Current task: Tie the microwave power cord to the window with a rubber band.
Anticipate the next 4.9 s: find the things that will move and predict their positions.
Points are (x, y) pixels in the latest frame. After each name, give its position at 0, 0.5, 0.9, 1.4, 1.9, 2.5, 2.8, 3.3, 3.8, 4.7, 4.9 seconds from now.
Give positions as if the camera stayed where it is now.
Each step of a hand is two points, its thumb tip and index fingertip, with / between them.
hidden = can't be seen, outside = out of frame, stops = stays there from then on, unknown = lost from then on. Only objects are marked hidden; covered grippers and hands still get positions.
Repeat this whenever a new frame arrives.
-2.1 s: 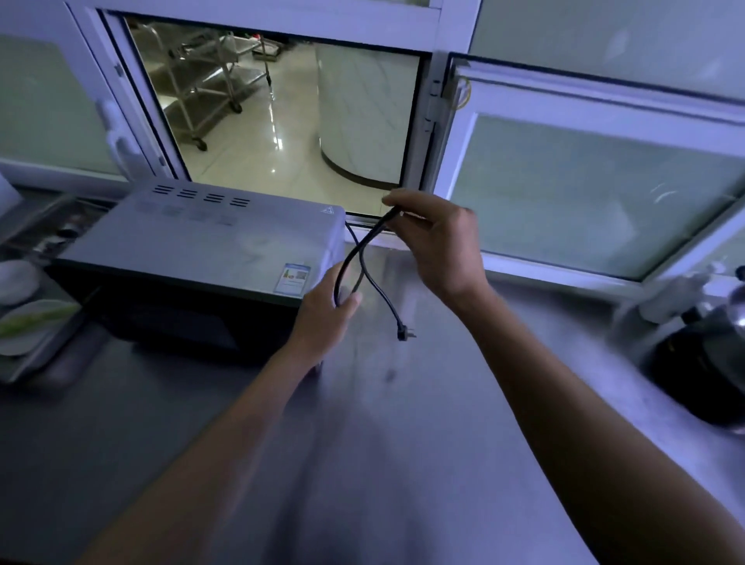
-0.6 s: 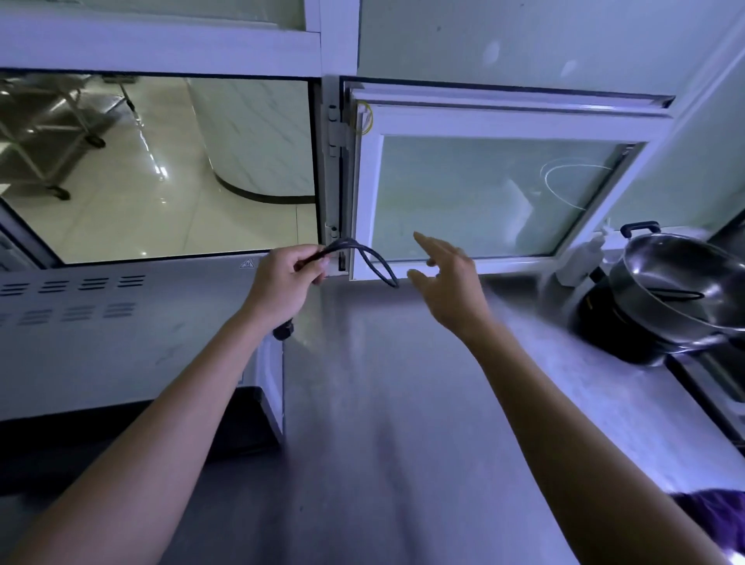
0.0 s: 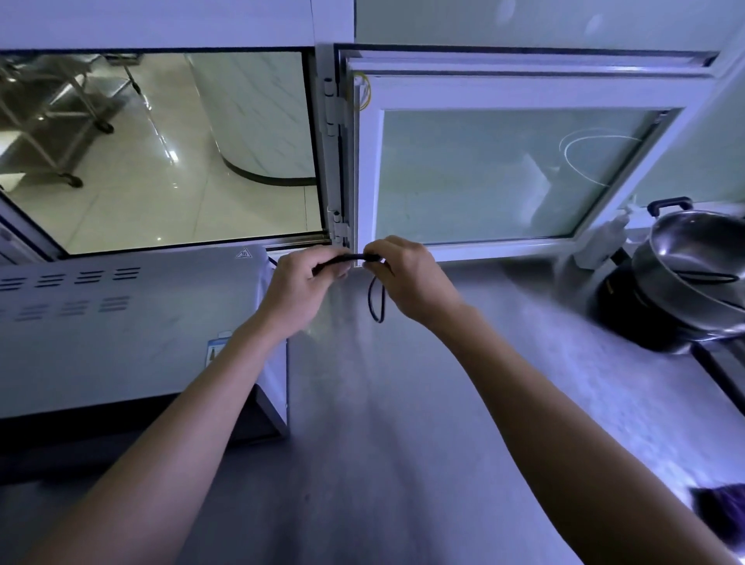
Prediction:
black power cord: (349, 257) (326, 247) (314, 246) (307, 226) (306, 171) (312, 144) (310, 152) (323, 218) (337, 252) (332, 260) (332, 261)
yellow rubber band: (363, 92) (363, 92) (363, 92) (363, 92) (363, 92) (357, 95) (353, 90) (380, 206) (401, 273) (386, 263) (387, 264)
left hand: (346, 262)/(359, 260) (321, 265)/(328, 258) (323, 277)/(322, 267) (310, 252)/(312, 270) (306, 188)/(311, 208) (312, 159)/(312, 181) (312, 169)/(313, 189) (322, 232)/(321, 248) (332, 267)/(326, 283) (331, 273)/(326, 289) (330, 274)/(324, 290)
right hand: (372, 261)/(372, 260) (364, 226)/(360, 232) (345, 219)/(339, 225) (334, 198)/(328, 192) (358, 134)/(358, 130) (370, 89)/(360, 106) (363, 83)/(356, 95) (380, 199)/(380, 208) (408, 266)/(401, 271) (397, 267)/(391, 258) (395, 269)/(389, 261)

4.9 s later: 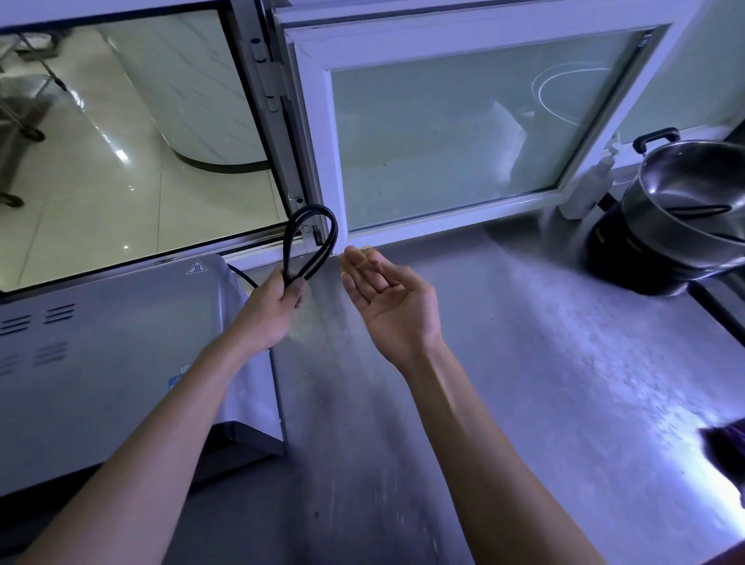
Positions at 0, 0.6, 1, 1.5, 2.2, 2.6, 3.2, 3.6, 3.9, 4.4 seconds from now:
black power cord: (299, 261) (300, 264) (299, 269) (299, 269) (299, 272) (301, 272) (313, 273) (309, 275) (303, 273) (299, 265)
yellow rubber band: (362, 259) (360, 291) (358, 296) (357, 274) (367, 286) (376, 277) (329, 238) (316, 254) (313, 262) (306, 261)
left hand: (299, 277)/(296, 294) (300, 279)/(296, 298) (300, 283)/(296, 300) (299, 283)/(296, 300) (299, 286)/(296, 302) (299, 286)/(296, 301) (304, 291)/(303, 298) (304, 290)/(310, 286) (301, 288)/(305, 292) (298, 282)/(304, 279)
right hand: (371, 264)/(363, 256) (361, 294)/(355, 270) (355, 294)/(357, 280) (356, 283)/(366, 281) (365, 279)/(351, 279) (365, 278)/(368, 262) (314, 255)/(335, 210) (305, 270)/(319, 243) (301, 263)/(312, 256) (296, 261)/(305, 256)

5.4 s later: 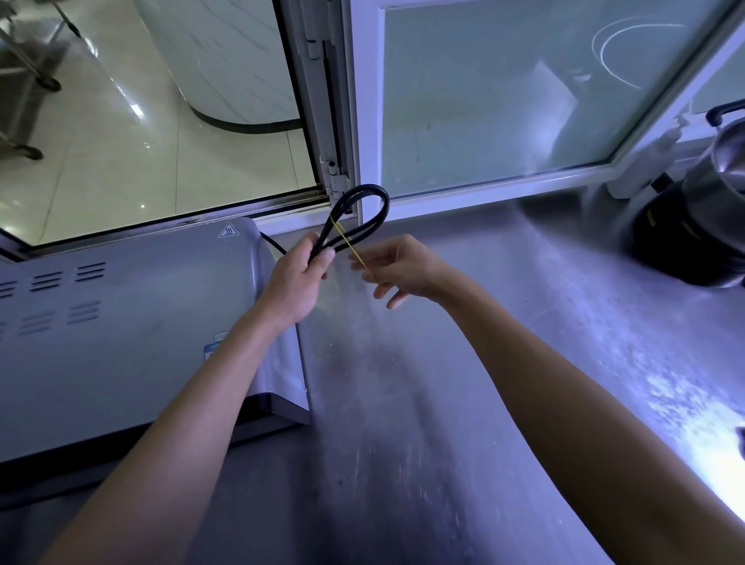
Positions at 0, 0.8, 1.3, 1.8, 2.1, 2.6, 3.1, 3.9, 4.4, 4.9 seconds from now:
black power cord: (338, 231) (333, 234) (330, 230) (334, 233) (347, 243) (369, 269) (368, 289) (375, 297) (379, 292) (380, 286)
yellow rubber band: (349, 245) (349, 253) (361, 261) (359, 263) (374, 253) (399, 284) (412, 307) (392, 302) (389, 293) (389, 288)
left hand: (328, 250)/(329, 261) (326, 246)/(330, 262) (319, 243)/(324, 260) (326, 242)/(325, 252) (339, 249)/(339, 252) (351, 271)/(355, 266) (323, 267)/(346, 271) (330, 282)/(346, 290) (340, 280)/(351, 285) (356, 284)/(360, 278)
right hand: (367, 276)/(351, 259) (350, 296)/(353, 288) (383, 250)/(347, 286) (384, 267)/(345, 274) (408, 243)/(359, 269) (420, 241)/(363, 293) (414, 272)/(377, 315) (390, 286)/(387, 310) (399, 290)/(402, 296) (388, 284)/(388, 288)

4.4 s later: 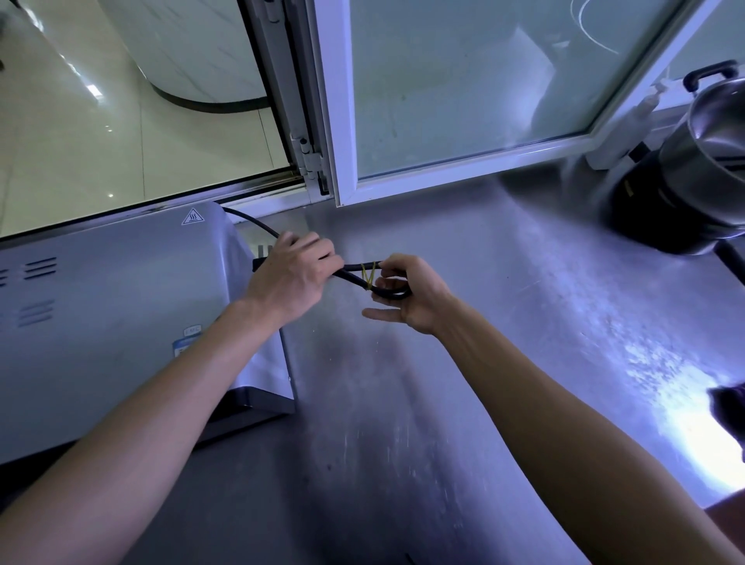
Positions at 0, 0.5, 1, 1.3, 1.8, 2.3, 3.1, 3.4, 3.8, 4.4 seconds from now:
black power cord: (359, 275) (359, 269) (348, 234) (341, 203) (321, 193) (318, 198) (326, 204) (343, 218) (357, 244) (335, 247)
yellow rubber band: (369, 276) (369, 270) (354, 230) (345, 200) (322, 187) (317, 193) (323, 202) (340, 221) (355, 244) (335, 247)
left hand: (317, 265)/(329, 269) (334, 268)/(337, 261) (335, 252)/(338, 247) (331, 226)/(338, 233) (316, 215)/(324, 221) (320, 218)/(318, 191) (327, 220)/(326, 207) (341, 234)/(340, 222) (345, 252)/(354, 248) (322, 266)/(329, 249)
right hand: (379, 273)/(383, 279) (367, 266)/(368, 270) (394, 215)/(363, 234) (362, 224)/(356, 192) (363, 219)/(329, 186) (361, 218)/(329, 189) (371, 235)/(332, 204) (379, 219)/(375, 205) (394, 241)/(401, 216) (375, 249)/(375, 245)

